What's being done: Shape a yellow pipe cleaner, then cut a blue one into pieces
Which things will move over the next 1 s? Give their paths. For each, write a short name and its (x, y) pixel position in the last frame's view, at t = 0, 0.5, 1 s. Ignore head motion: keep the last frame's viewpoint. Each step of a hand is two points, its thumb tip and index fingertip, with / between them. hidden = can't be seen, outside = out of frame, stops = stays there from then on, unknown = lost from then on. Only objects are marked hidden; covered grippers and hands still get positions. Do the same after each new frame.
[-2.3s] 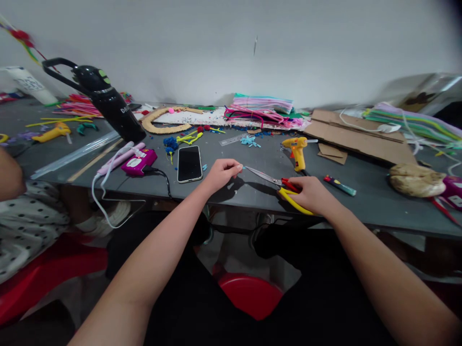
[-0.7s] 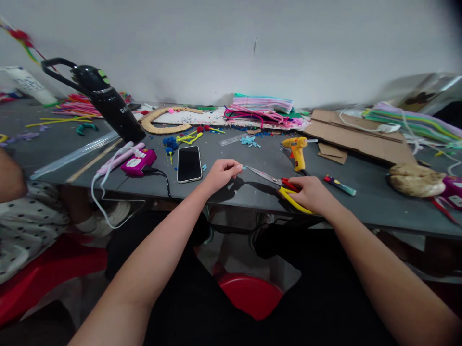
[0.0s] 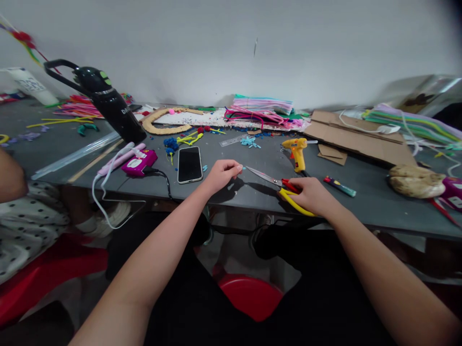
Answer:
small light blue pipe cleaner piece: (244, 167) (243, 168) (205, 165)
left hand: (244, 168)/(241, 175) (243, 167)/(239, 174) (207, 163)/(200, 170)

